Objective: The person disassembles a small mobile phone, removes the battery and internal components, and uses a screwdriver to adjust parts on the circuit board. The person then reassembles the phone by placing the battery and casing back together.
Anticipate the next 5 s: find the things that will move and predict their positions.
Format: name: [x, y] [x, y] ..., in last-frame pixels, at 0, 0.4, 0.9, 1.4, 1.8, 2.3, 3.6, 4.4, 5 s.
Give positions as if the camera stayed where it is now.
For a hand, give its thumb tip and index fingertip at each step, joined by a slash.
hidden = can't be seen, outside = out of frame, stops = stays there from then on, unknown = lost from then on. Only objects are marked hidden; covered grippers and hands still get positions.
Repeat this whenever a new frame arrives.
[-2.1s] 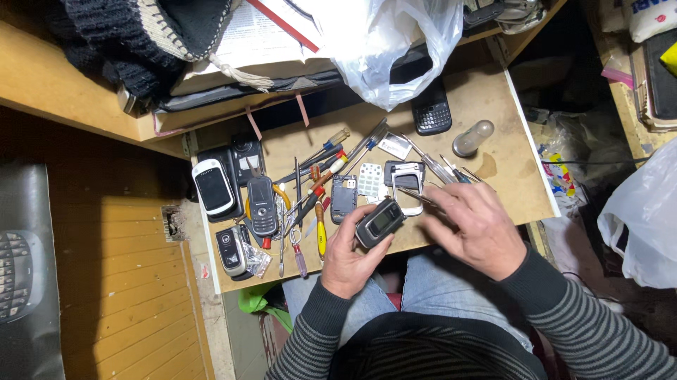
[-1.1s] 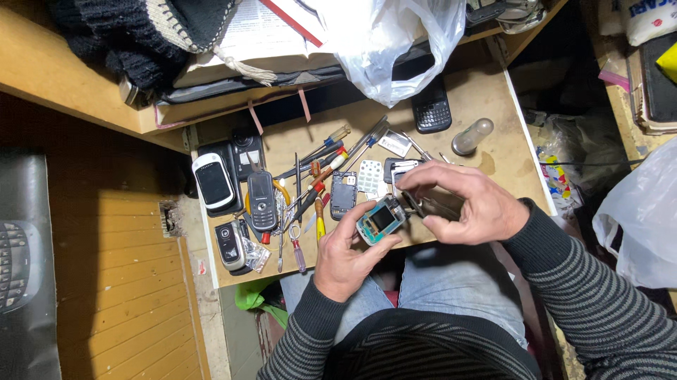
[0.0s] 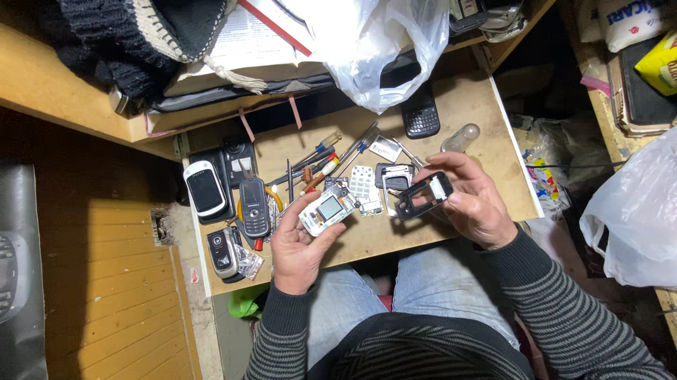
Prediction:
phone body with green circuit board: [326, 211] [315, 206] [320, 206] [346, 211] [367, 209] [368, 211] [354, 213] stops
black phone cover with window: [424, 196] [393, 205] [362, 237] [371, 236] stops
left hand: [344, 231]/[318, 194] [333, 225]/[301, 190] [336, 224]/[306, 189] [360, 228]/[330, 195] [371, 232]/[350, 198] [348, 226]/[355, 203] [336, 215]/[348, 203] [341, 223]/[350, 202] [351, 225]/[356, 199]
right hand: [449, 198]/[431, 165] [412, 224]/[408, 212] [380, 265]/[368, 253] [386, 238]/[380, 217] [396, 194]/[389, 187] [381, 179]/[377, 175] [364, 181]/[359, 173] [361, 239]/[367, 209] [361, 234]/[371, 208]

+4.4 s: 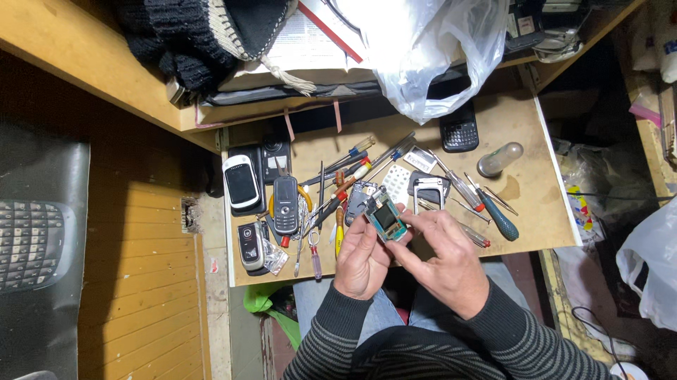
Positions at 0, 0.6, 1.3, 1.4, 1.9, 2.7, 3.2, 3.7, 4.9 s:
phone body with green circuit board: [385, 216] [389, 217] [390, 218] [388, 218] [389, 216] [396, 218] [397, 235] [398, 225] [399, 229]
left hand: [371, 227]/[381, 208] [381, 229]/[388, 205] [385, 233]/[384, 205] [386, 234]/[382, 204] [392, 233]/[375, 200] [398, 238]/[386, 206] [380, 233]/[401, 216] [384, 238]/[399, 216] [389, 235]/[399, 209]
right hand: [391, 245]/[401, 215] [392, 240]/[404, 215] [393, 240]/[405, 219] [395, 242]/[402, 219] [409, 219]/[403, 207] [409, 219]/[409, 215] [412, 211]/[407, 203] [389, 226]/[397, 211] [411, 215]/[413, 211]

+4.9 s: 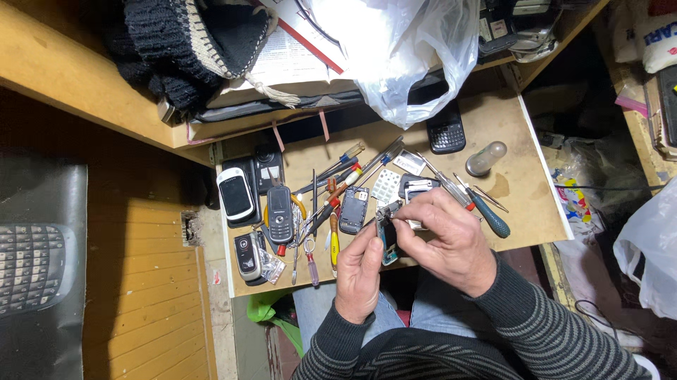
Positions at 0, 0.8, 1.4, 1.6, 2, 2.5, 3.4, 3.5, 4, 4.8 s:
left hand: [378, 240]/[388, 214] [381, 243]/[390, 220] [382, 244]/[385, 219] [384, 245]/[383, 219] [394, 248]/[385, 220] [395, 245]/[389, 219] [382, 234]/[383, 211] [381, 233]/[384, 210] [375, 234]/[378, 212] [368, 235]/[376, 215]
right hand: [397, 221]/[399, 217] [404, 218]/[385, 208] [400, 223]/[398, 211] [399, 228]/[402, 220] [401, 228]/[401, 221] [403, 224]/[399, 222] [395, 220]/[390, 219] [394, 222]/[388, 219] [386, 226]/[378, 221] [393, 210]/[392, 204]

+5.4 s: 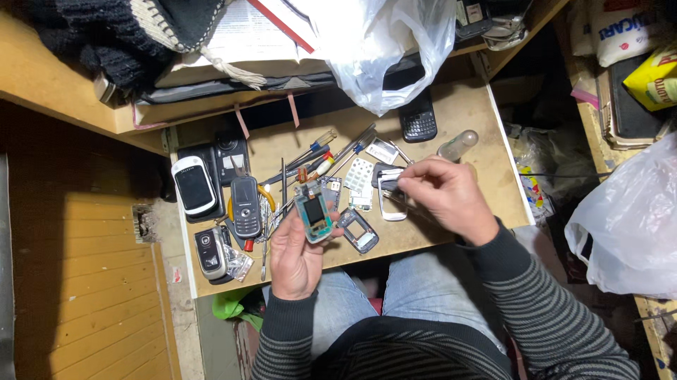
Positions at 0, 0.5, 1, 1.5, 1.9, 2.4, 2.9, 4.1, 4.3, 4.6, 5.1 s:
phone body with green circuit board: [313, 212] [310, 211] [314, 212] [323, 215] [350, 222] [356, 226] [360, 223] [360, 229] stops
tiny dark phone component: [397, 186] [359, 191] [360, 184] [363, 190] stops
left hand: [298, 224]/[308, 200] [294, 221]/[303, 197] [298, 222]/[306, 198] [306, 223]/[316, 202] [332, 228]/[346, 209] [337, 229]/[351, 215] [350, 233]/[351, 213] [357, 235]/[368, 226] [359, 237]/[361, 219] stops
right hand: [397, 185]/[400, 176] [363, 188]/[364, 187] [365, 179]/[364, 176] [396, 195]/[391, 193] [373, 210]/[368, 199] [369, 212]/[363, 207] [364, 211]/[364, 201] stops

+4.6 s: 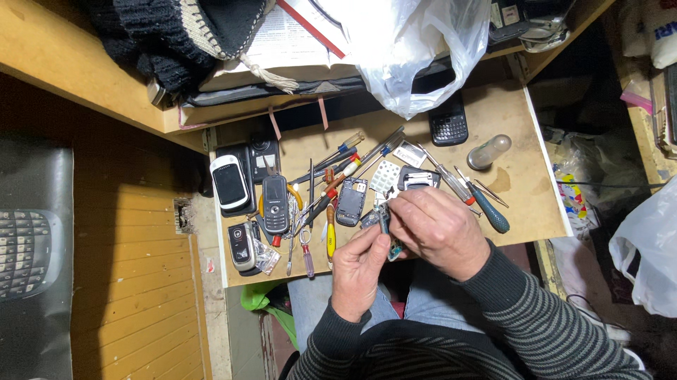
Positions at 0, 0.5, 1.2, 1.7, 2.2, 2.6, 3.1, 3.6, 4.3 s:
phone body with green circuit board: [385, 230] [385, 230] [384, 232] [347, 218] [343, 217] [354, 216] [371, 220] [375, 222] [373, 226]
tiny round phone component: hidden hidden [390, 195] [403, 186] [389, 202] [387, 203] hidden hidden hidden
left hand: [385, 238]/[388, 220] [383, 238]/[388, 219] [368, 231]/[383, 216] [330, 224]/[344, 209] [326, 220]/[343, 206] [336, 221]/[352, 208] [360, 233]/[366, 215] [374, 237]/[375, 216] [373, 240]/[375, 223]
right hand: [391, 209]/[391, 202] [390, 213]/[391, 202] [399, 195]/[395, 201] [405, 189]/[405, 188] [396, 205]/[398, 202] [395, 209]/[393, 205] [378, 210]/[378, 202] [382, 211]/[386, 213] [384, 213]/[389, 218]

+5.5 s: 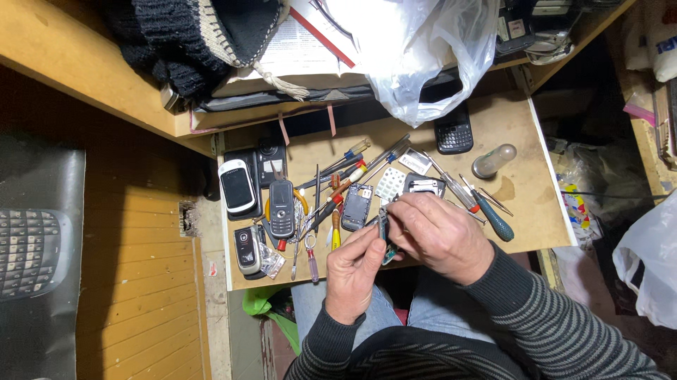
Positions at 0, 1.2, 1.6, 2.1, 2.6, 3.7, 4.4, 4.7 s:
phone body with green circuit board: [385, 230] [380, 221] [377, 224] [371, 231] [371, 232] [365, 232] [374, 241] [374, 242]
left hand: [380, 245]/[382, 226] [385, 244]/[368, 214] [386, 240]/[362, 212] [355, 230]/[373, 215] [351, 223]/[372, 227] [345, 227]/[380, 210] [357, 227]/[392, 238] [361, 227]/[391, 242]
right hand: [390, 215]/[391, 205] [400, 225]/[393, 211] [397, 219]/[390, 211] [394, 220]/[389, 201] [399, 216]/[395, 205] [389, 261]/[388, 267] [390, 217]/[378, 211] [385, 221]/[373, 216]

